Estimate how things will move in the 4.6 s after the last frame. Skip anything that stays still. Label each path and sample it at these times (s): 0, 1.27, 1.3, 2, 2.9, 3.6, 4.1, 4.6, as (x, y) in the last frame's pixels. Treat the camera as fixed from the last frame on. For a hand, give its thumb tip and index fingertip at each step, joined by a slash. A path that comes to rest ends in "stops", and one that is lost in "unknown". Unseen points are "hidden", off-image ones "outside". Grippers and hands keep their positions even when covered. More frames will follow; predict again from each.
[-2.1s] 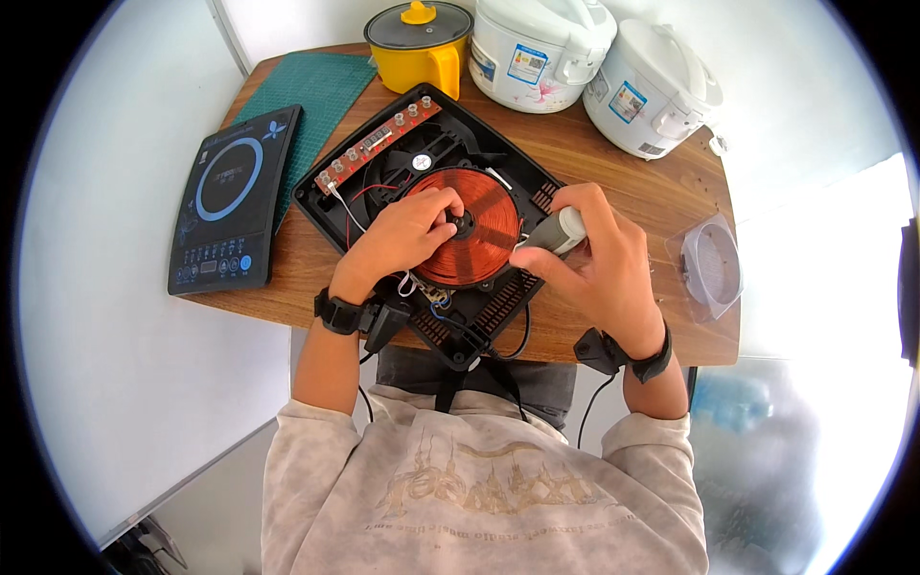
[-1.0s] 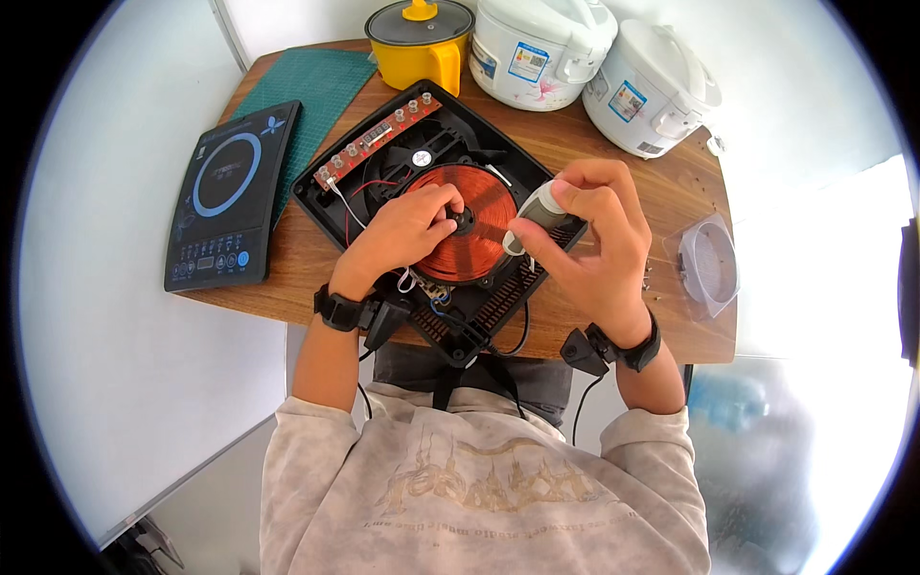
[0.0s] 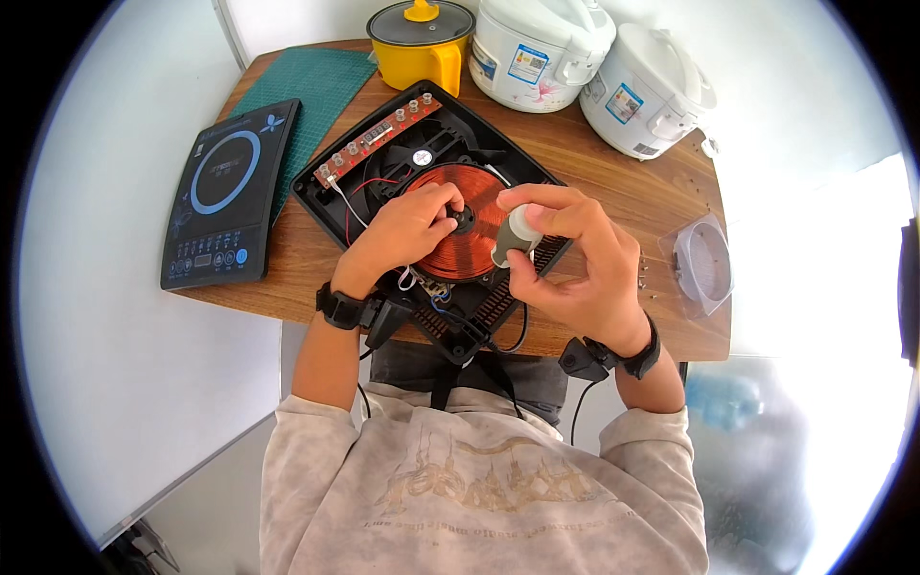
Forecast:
grey-handled screwdriver: (513, 237) (652, 202) (650, 202) (614, 220) (579, 170) stops
stars-and-stripes screwdriver: hidden (616, 276) (616, 276) (616, 276) (649, 253) (556, 259) (541, 249) (525, 255)
right hand: (494, 260)/(528, 229) (653, 214)/(679, 220) (650, 213)/(675, 220) (616, 237)/(634, 227) (652, 270)/(677, 255) (561, 246)/(590, 237) (540, 240)/(568, 212) (534, 260)/(537, 203)

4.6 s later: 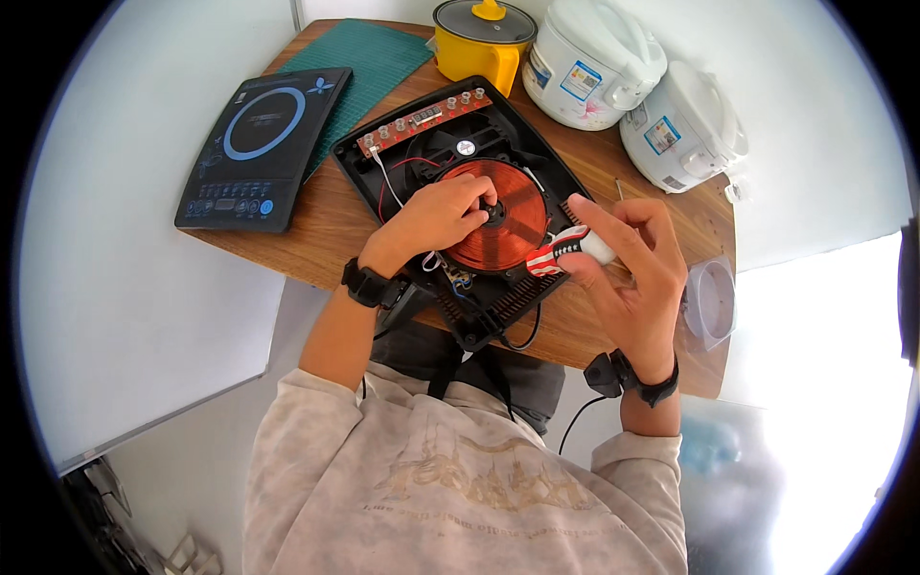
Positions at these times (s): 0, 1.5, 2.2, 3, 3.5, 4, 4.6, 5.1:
right hand: (565, 261)/(581, 207) (569, 242)/(601, 200) (572, 252)/(585, 203) (553, 257)/(579, 204) (560, 256)/(584, 196) (555, 257)/(584, 191) (559, 260)/(579, 196) (555, 263)/(582, 205)

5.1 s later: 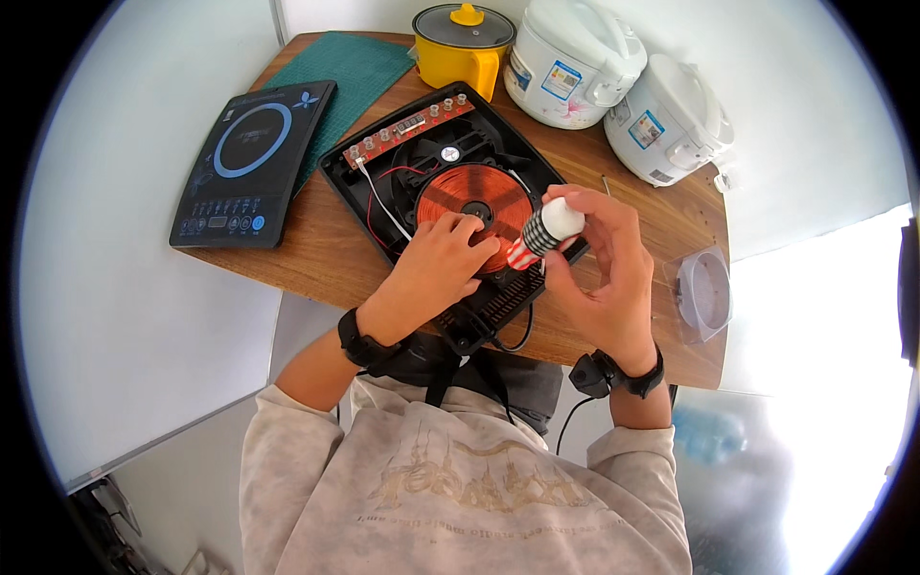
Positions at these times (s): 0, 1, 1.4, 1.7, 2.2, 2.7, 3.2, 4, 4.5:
stars-and-stripes screwdriver: (535, 240) (544, 240) (550, 238) (547, 236) (544, 236) (545, 236) (553, 237) (611, 253) (576, 257)
left hand: (471, 284)/(489, 251) (472, 283)/(487, 255) (472, 283)/(484, 257) (473, 282)/(484, 256) (472, 283)/(484, 256) (473, 281)/(484, 255) (474, 281)/(483, 255) (498, 277)/(505, 268) (488, 278)/(494, 267)
right hand: (540, 262)/(562, 203) (552, 254)/(563, 202) (546, 254)/(569, 195) (554, 252)/(568, 196) (548, 255)/(564, 201) (559, 256)/(567, 199) (547, 254)/(571, 201) (610, 259)/(654, 219) (570, 265)/(600, 224)

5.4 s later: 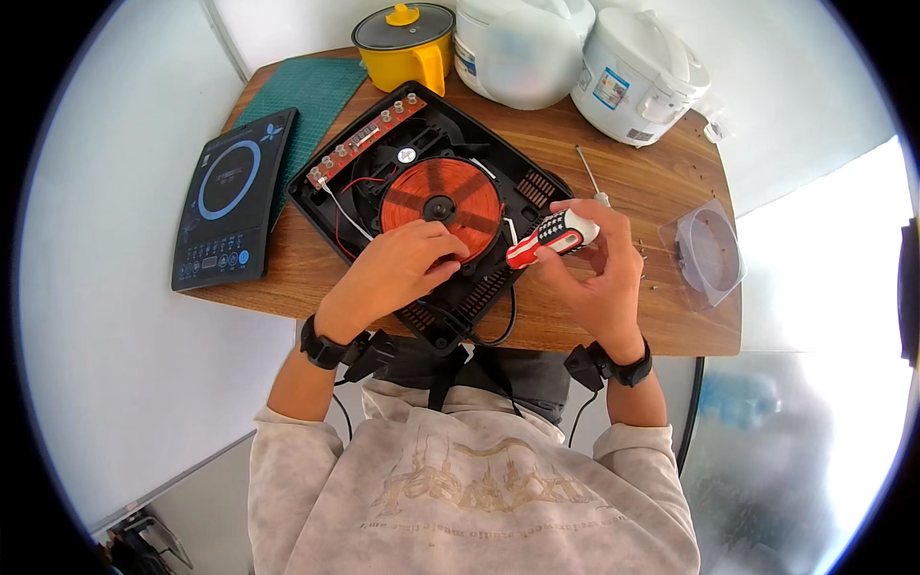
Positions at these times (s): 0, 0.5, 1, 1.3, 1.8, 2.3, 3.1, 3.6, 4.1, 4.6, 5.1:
stars-and-stripes screwdriver: (542, 241) (545, 243) (604, 271) (633, 278) (614, 286) (586, 262) stops
round copper induction coil: (440, 210) (440, 210) (440, 210) (440, 210) (440, 210) (440, 210) (440, 210) (440, 210) (443, 214) (457, 208) (522, 222)
small metal screw: hidden hidden hidden hidden hidden (519, 305) (564, 312) (668, 277) (654, 268) stops
left hand: (452, 268)/(459, 254) (472, 275)/(478, 262) (468, 266)/(464, 267) (473, 272)/(473, 270) (474, 269)/(463, 262) (492, 302)/(481, 296) (520, 325)/(514, 321) (383, 210)/(377, 212) (385, 223)/(378, 212) (404, 218)/(399, 180) (493, 316)/(513, 241)
right hand: (538, 252)/(564, 206) (545, 251)/(569, 207) (599, 280)/(657, 243) (635, 285)/(688, 257) (602, 299)/(635, 309) (571, 287)/(585, 266) (551, 321)/(558, 316) (660, 283)/(663, 288) (660, 293)/(663, 292) (594, 277)/(595, 270) (576, 294)/(587, 251)

